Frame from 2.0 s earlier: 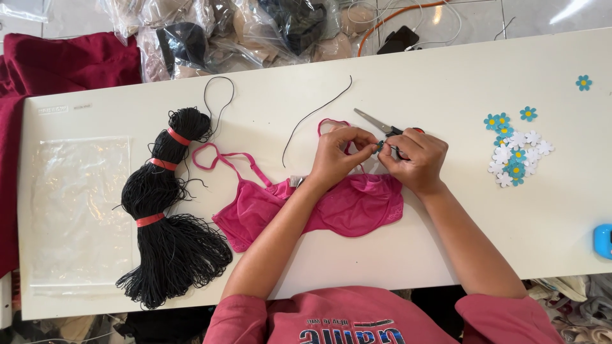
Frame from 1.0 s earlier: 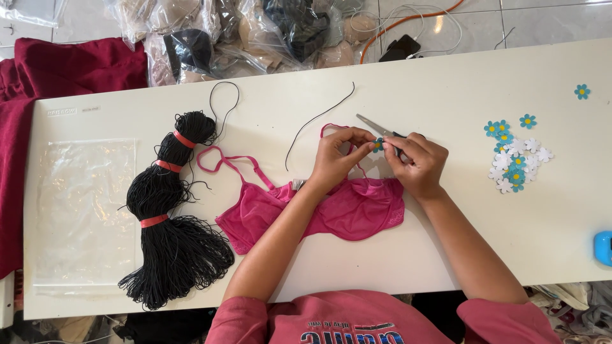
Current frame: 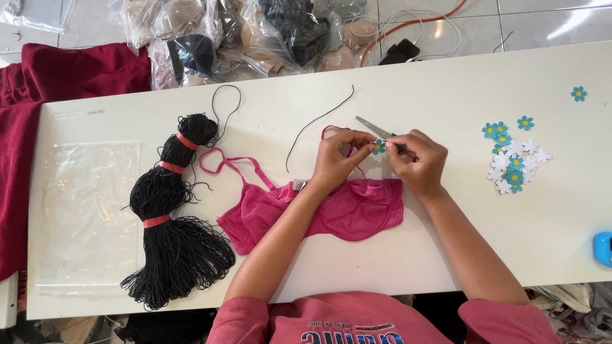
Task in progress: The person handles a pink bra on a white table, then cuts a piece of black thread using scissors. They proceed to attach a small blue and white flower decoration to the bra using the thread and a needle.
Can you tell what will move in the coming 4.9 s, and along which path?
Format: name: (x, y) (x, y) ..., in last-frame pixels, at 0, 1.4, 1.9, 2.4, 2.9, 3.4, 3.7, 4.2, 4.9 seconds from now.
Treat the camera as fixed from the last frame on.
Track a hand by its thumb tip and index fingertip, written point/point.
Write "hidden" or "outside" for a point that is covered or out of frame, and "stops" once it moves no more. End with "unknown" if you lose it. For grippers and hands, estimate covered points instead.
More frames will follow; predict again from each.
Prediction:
small blue flower decoration: (379, 146) (378, 151) (378, 150) (378, 149) (380, 150) (378, 145) (376, 144) (379, 151) (380, 163)
short piece of black thread: (390, 143) hidden hidden hidden hidden hidden hidden (381, 148) (391, 164)
left hand: (372, 147)/(375, 141) (373, 150)/(377, 146) (372, 148)/(376, 145) (372, 149)/(375, 145) (374, 151)/(377, 148) (372, 148)/(376, 144) (369, 147)/(375, 142) (370, 154)/(368, 131) (374, 161)/(377, 151)
right hand: (389, 141)/(388, 142) (386, 145)/(390, 149) (384, 145)/(389, 151) (382, 144)/(388, 150) (384, 144)/(389, 151) (381, 138)/(379, 137) (380, 140)/(380, 137) (382, 143)/(382, 146) (402, 129)/(395, 138)

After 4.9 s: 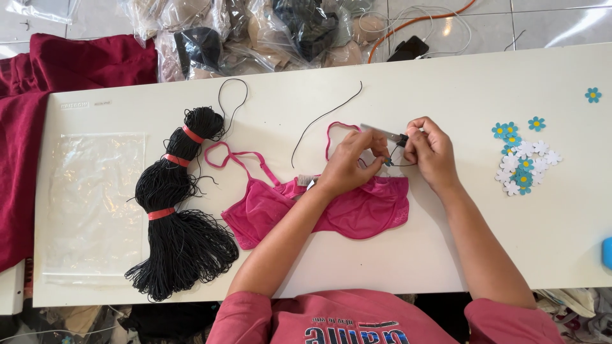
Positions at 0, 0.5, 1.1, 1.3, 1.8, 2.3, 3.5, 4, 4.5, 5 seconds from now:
small blue flower decoration: (387, 161) (385, 160) (384, 149) (380, 144) (357, 129) (315, 160) (363, 170) (363, 168) stops
short piece of black thread: (399, 162) (401, 160) (379, 128) (384, 125) (371, 106) (322, 132) (375, 160) (370, 158) (371, 153) (382, 172)
left hand: (381, 160)/(385, 149) (381, 161)/(391, 156) (381, 148)/(383, 144) (377, 142)/(375, 129) (355, 123)/(351, 118) (311, 154)/(307, 153) (360, 170)/(360, 165) (350, 162)/(351, 162) (337, 154)/(343, 153) (350, 167)/(349, 161)
right hand: (411, 128)/(404, 137) (417, 125)/(409, 132) (443, 117)/(429, 110) (426, 132)/(423, 113) (369, 158)/(376, 161) (367, 175)/(367, 152) (395, 156)/(390, 140) (401, 155)/(399, 156) (413, 156)/(412, 157) (402, 176)/(406, 181)

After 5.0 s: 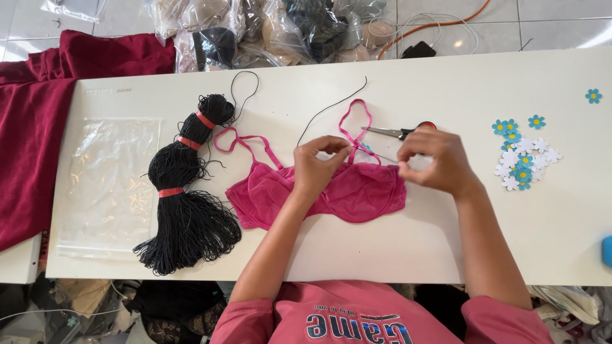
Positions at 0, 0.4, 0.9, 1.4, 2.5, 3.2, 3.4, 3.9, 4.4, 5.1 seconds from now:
short piece of black thread: (381, 156) (376, 162) (368, 161) (369, 159) (365, 156) (366, 154) (365, 160) (365, 156) stops
left hand: (351, 151)/(350, 145) (362, 161)/(366, 154) (365, 167)/(367, 153) (368, 163)/(367, 141) (361, 153)/(364, 149) (362, 155)/(364, 155) (357, 152)/(360, 153) (362, 161)/(362, 153) (361, 158)/(361, 150) (359, 163)/(355, 146)
right hand: (400, 161)/(403, 165) (392, 170)/(396, 175) (373, 165)/(372, 168) (371, 156)/(368, 158) (368, 157)/(367, 148) (370, 150)/(369, 151) (370, 154)/(370, 154) (371, 154)/(371, 158) (369, 152)/(367, 155) (364, 156)/(364, 159)

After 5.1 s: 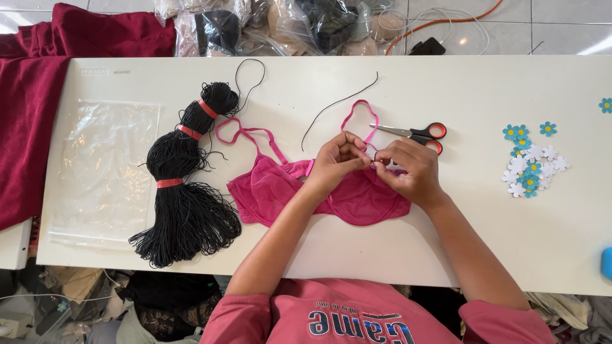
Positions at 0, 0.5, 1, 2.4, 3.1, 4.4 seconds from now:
left hand: (368, 163)/(364, 145) (370, 161)/(369, 153) (375, 163)/(376, 157) (373, 162)/(375, 156) (377, 164)/(378, 159) (373, 163)/(360, 143)
right hand: (375, 156)/(374, 159) (388, 155)/(390, 164) (384, 158)/(385, 166) (381, 156)/(382, 163) stops

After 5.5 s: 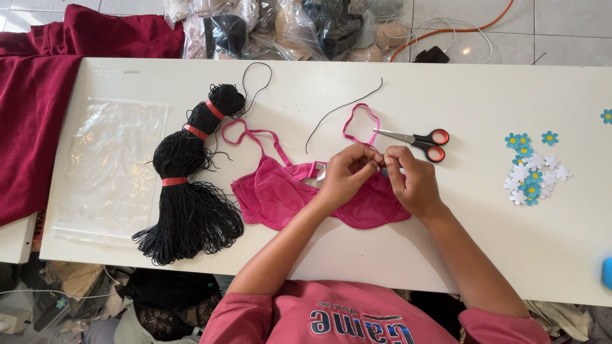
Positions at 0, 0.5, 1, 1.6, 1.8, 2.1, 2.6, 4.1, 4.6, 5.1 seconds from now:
left hand: (376, 163)/(381, 158) (371, 158)/(361, 140) (375, 159)/(349, 142) (376, 164)/(366, 153) (380, 170)/(383, 160) (374, 168)/(375, 166) (379, 168)/(381, 163) (375, 167)/(376, 163) (373, 166)/(375, 165) (371, 162)/(375, 157)
right hand: (389, 158)/(385, 161) (382, 165)/(379, 166) (383, 159)/(380, 163) (385, 157)/(382, 160) (385, 157)/(382, 162) (382, 159)/(381, 162) (385, 164)/(386, 173) (381, 160)/(382, 166) (376, 160)/(376, 163) (381, 154)/(376, 163)

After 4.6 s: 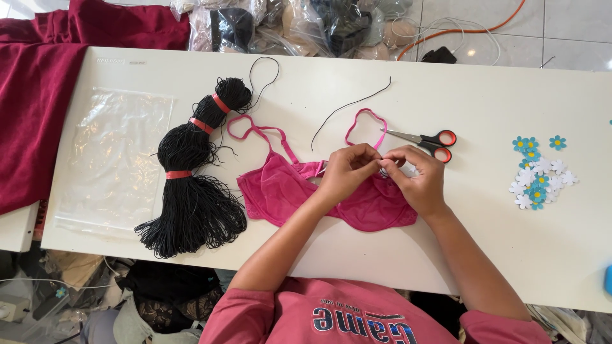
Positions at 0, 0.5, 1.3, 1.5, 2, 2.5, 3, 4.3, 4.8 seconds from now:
left hand: (380, 164)/(382, 163) (378, 161)/(382, 155) (380, 162)/(383, 159) (381, 162)/(383, 160) (380, 158)/(382, 157) (382, 162)/(383, 162) (380, 158)/(380, 157) (383, 172)/(378, 148) (387, 169)/(372, 144)

